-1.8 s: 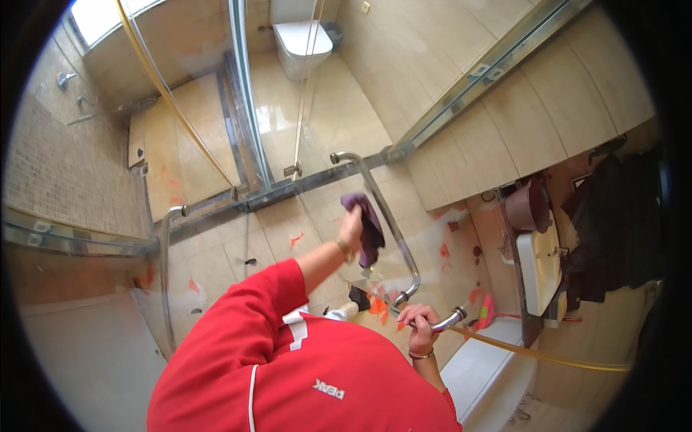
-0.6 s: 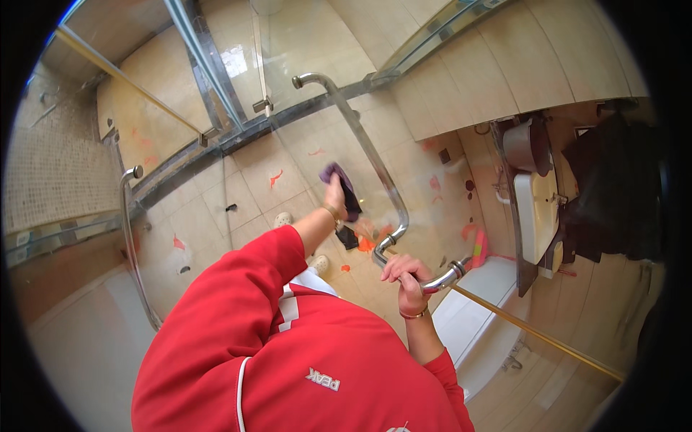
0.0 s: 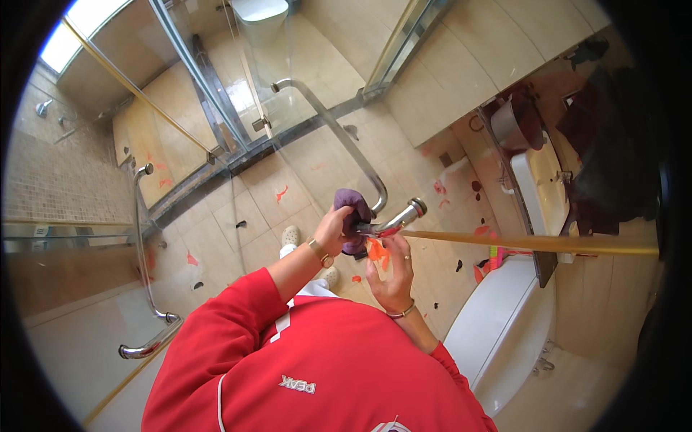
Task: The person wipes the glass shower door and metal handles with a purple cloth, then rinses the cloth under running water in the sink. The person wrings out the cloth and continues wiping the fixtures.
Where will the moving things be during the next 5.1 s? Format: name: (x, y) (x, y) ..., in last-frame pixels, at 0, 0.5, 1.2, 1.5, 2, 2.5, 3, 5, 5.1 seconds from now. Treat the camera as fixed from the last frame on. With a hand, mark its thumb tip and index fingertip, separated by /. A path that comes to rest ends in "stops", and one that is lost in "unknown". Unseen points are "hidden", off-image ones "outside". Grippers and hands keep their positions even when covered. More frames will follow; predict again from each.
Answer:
purple cloth: (353, 216) (402, 226) (385, 248) (381, 247) (409, 220) (635, 171) (570, 217) outside outside
glass shower door with metal handle: (324, 140) (426, 192) (440, 203) (440, 203) (440, 203) (440, 203) (357, 121) (324, 83) (320, 83)
left hand: (350, 207)/(357, 209) (399, 262)/(407, 248) (380, 246)/(384, 245) (383, 262)/(392, 262) (400, 239)/(419, 221) unknown
right hand: (374, 260)/(387, 236) (394, 274)/(394, 267) (393, 291)/(392, 284) (393, 293)/(392, 286) (379, 283)/(378, 278) (371, 278)/(369, 272) (370, 247)/(383, 224) (334, 118)/(345, 90) (322, 102)/(330, 67)

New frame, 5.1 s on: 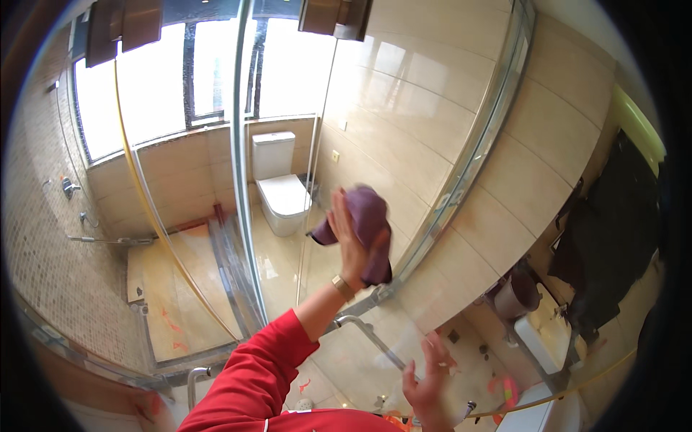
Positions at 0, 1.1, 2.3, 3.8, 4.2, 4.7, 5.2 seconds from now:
purple cloth: (363, 227) (441, 268) (342, 323) (438, 393) (416, 378) (381, 355) (369, 363)
glass shower door with metal handle: (373, 315) (386, 351) stops
left hand: (386, 228)/(338, 193) (430, 278)/(440, 246) (334, 321)/(324, 308) (411, 394)/(421, 390) (404, 385)/(409, 378) (363, 344)/(387, 347) (369, 361)/(371, 358)
right hand: (415, 365)/(425, 344) (502, 340)/(502, 325) (364, 350)/(358, 338) (472, 417)/(475, 410) (441, 392)/(446, 382) (388, 379)/(385, 365) (384, 400)/(386, 392)

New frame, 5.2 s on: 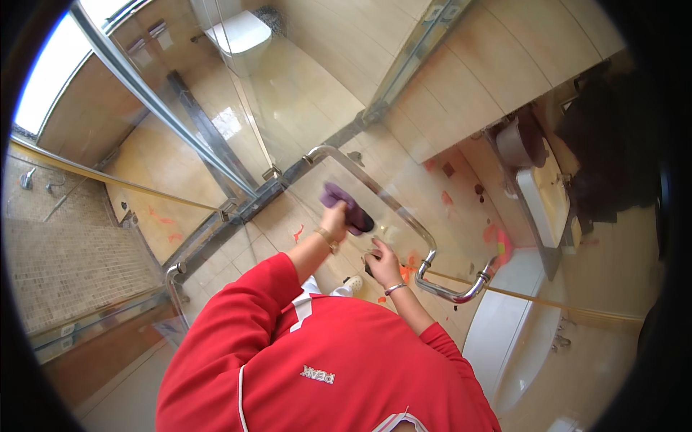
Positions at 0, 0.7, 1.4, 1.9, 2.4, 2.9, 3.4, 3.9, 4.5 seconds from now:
purple cloth: (347, 207) (394, 258) (441, 302) (463, 288) (501, 275) (428, 261) (390, 299) (411, 310) (405, 307)
glass shower door with metal handle: (365, 202) (395, 202) (443, 229) (439, 228) (441, 229) (417, 265) (356, 291) (340, 268) (324, 268)
left hand: (347, 205)/(350, 200) (396, 259)/(402, 260) (402, 303)/(405, 286) (450, 300)/(452, 285) (452, 287)/(455, 289) (430, 308)/(435, 309) (379, 341)/(384, 338) (380, 331)/(383, 321) (391, 342)/(355, 333)
right hand: (369, 255)/(371, 244) (428, 281)/(428, 285) (440, 310)/(453, 296) (455, 300)/(475, 296) (502, 278)/(512, 258) (431, 268)/(424, 254) (393, 308)/(391, 292) (418, 325)/(414, 306) (410, 327)/(405, 312)

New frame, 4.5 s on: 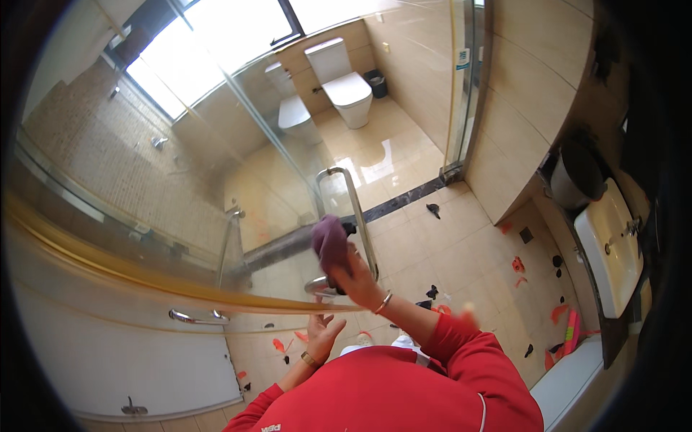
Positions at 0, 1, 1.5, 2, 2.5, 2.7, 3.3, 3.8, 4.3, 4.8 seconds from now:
purple cloth: (331, 245) (339, 246) (260, 140) (238, 284) (225, 272) (148, 205) (320, 286) (338, 240) (355, 253) (353, 237)
glass shower door with metal handle: (308, 221) (274, 229) (262, 216) (254, 220) (248, 212) (243, 223) (288, 212) (301, 216) (302, 219) (303, 228)
left hand: (343, 320)/(319, 296) (346, 313)/(318, 300) (320, 295)/(286, 299) (311, 287)/(296, 285) (312, 290)/(302, 289) (310, 292)/(305, 289) (300, 300)/(301, 292) (299, 297)/(300, 289) (338, 302)/(308, 306) (389, 284)/(367, 272)
right hand: (332, 269)/(333, 253) (336, 269)/(330, 262) (261, 170)/(256, 156) (276, 299)/(248, 302) (272, 313)/(243, 309) (184, 225)/(186, 215) (322, 305)/(302, 280) (333, 227)/(327, 230) (362, 250)/(361, 249) (361, 253)/(355, 239)

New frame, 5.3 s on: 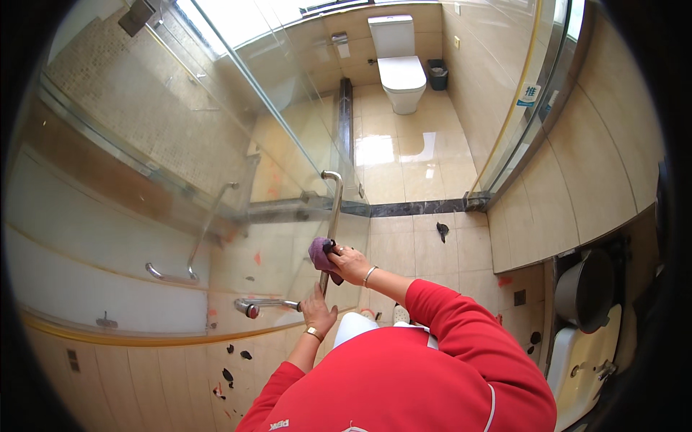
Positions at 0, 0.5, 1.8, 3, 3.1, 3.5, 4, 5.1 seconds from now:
purple cloth: (323, 255) (335, 207) (326, 104) (352, 162) (354, 177) (344, 186) (329, 162) (445, 428)
glass shower door with metal handle: (281, 221) (288, 220) (267, 227) (294, 209) (298, 214) (293, 241) (304, 226) (304, 226)
left hand: (335, 307)/(319, 284) (332, 294)/(328, 289) (345, 209)/(336, 208) (358, 157)/(343, 161) (355, 162)/(341, 166) (374, 192)/(358, 193) (385, 257)/(368, 262) (442, 421)/(449, 428)
right hand: (329, 267)/(331, 260) (340, 218)/(341, 209) (317, 114)/(317, 111) (345, 149)/(347, 160) (349, 162)/(346, 174) (342, 169)/(338, 184) (324, 166)/(322, 169) (443, 425)/(441, 425)

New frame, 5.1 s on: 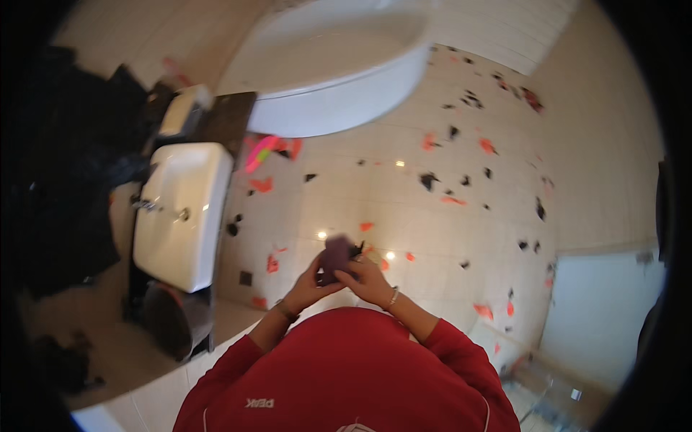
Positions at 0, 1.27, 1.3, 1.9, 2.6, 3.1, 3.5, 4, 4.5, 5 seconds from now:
purple cloth: (337, 258) (190, 279) (189, 281) (164, 271) (164, 219) (188, 214) (195, 219) (174, 230) (190, 220) (194, 222)
left hand: (342, 287)/(333, 252) (179, 289)/(176, 279) (176, 291)/(174, 282) (149, 278)/(142, 272) (170, 238)/(172, 238) (195, 228)/(186, 235) (208, 227)/(195, 228) (178, 244)/(179, 232) (189, 233)/(190, 234) (195, 244)/(199, 249)
right hand: (341, 279)/(343, 273) (187, 262)/(185, 261) (184, 264)/(182, 262) (172, 244)/(165, 248) (146, 198)/(142, 188) (149, 184)/(152, 188) (202, 202)/(200, 201) (182, 231)/(176, 234) (183, 203)/(185, 200) (193, 203)/(188, 199)

